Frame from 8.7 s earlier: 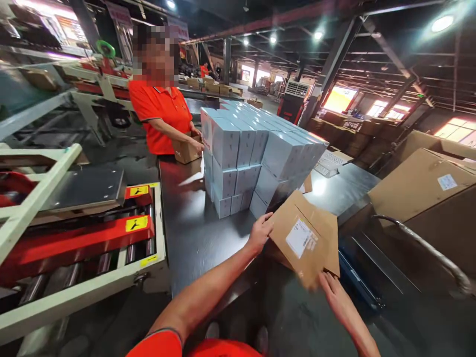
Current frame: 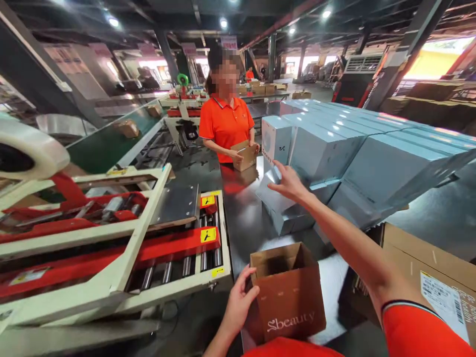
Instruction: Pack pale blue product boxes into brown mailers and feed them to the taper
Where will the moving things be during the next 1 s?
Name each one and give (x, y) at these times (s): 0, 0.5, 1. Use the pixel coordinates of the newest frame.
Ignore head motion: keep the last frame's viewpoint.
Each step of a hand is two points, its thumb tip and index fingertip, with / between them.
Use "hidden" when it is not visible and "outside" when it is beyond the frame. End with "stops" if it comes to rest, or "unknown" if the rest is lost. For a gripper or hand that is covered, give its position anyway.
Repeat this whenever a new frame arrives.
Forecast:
brown cardboard mailer: (288, 293) (305, 318) (274, 285)
pale blue product box: hidden (304, 288) (275, 272)
left hand: (258, 278)/(256, 266) (270, 294)/(267, 289) (242, 258)/(245, 260)
right hand: (270, 184)/(274, 161) (332, 312)/(324, 284) (297, 280)/(289, 263)

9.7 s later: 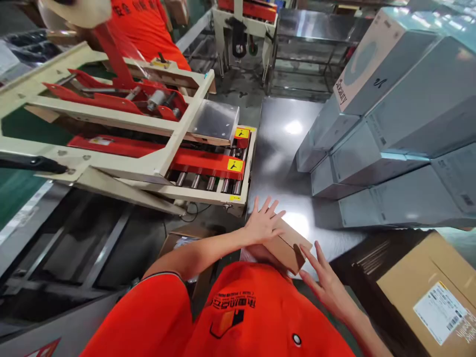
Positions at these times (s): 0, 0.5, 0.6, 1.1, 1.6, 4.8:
brown cardboard mailer: (283, 247) (277, 165) (272, 157) (235, 142) hidden hidden
left hand: (286, 233)/(286, 213) (276, 214)/(280, 202) (269, 217)/(273, 207) (284, 233)/(289, 229) (391, 279)/(386, 270) unknown
right hand: (295, 272)/(297, 247) (290, 183)/(300, 170) (284, 173)/(292, 159) (297, 196)/(299, 181) outside unknown

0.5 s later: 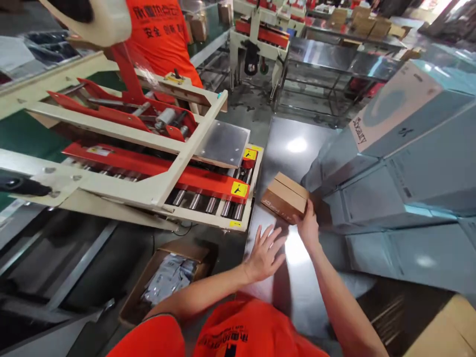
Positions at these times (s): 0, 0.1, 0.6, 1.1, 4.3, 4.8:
brown cardboard mailer: (285, 197) (281, 188) (243, 168) hidden hidden hidden
left hand: (280, 254)/(285, 239) (272, 256)/(277, 243) (286, 274)/(292, 268) outside/(405, 341) unknown
right hand: (296, 215)/(308, 201) (291, 203)/(300, 188) (305, 236)/(308, 217) outside unknown

